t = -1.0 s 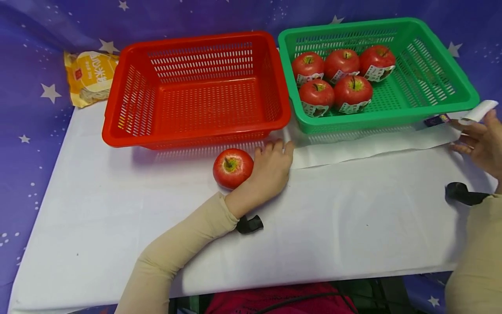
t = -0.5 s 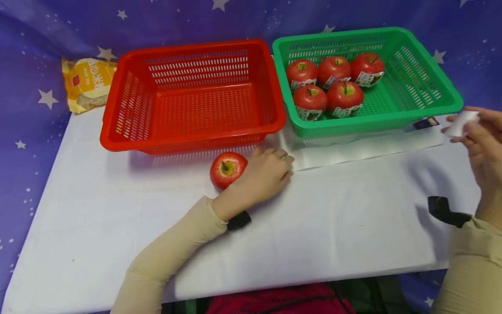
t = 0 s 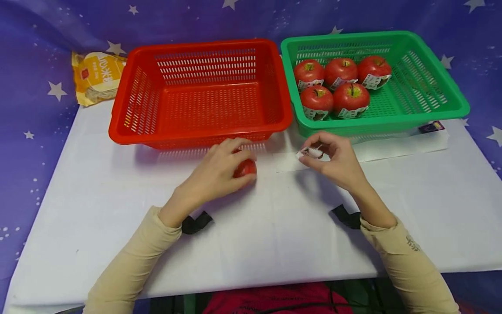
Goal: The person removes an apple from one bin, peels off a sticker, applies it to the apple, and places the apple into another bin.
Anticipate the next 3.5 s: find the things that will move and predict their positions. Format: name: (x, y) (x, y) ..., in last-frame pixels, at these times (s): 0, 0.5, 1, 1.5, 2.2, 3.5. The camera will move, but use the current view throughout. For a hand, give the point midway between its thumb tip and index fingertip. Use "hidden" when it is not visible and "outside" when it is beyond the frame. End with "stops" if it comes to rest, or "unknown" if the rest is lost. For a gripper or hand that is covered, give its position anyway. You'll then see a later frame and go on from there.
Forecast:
red apple: (240, 167) (269, 162) (271, 160) (276, 163) (279, 161) hidden
white printed sticker: (310, 154) (288, 161) (292, 153) (290, 159) (291, 159) hidden
left hand: (258, 168) (278, 164) (282, 159) (279, 164) (282, 157) unknown
right hand: (302, 155) (281, 164) (292, 153) (285, 158) (285, 158) unknown

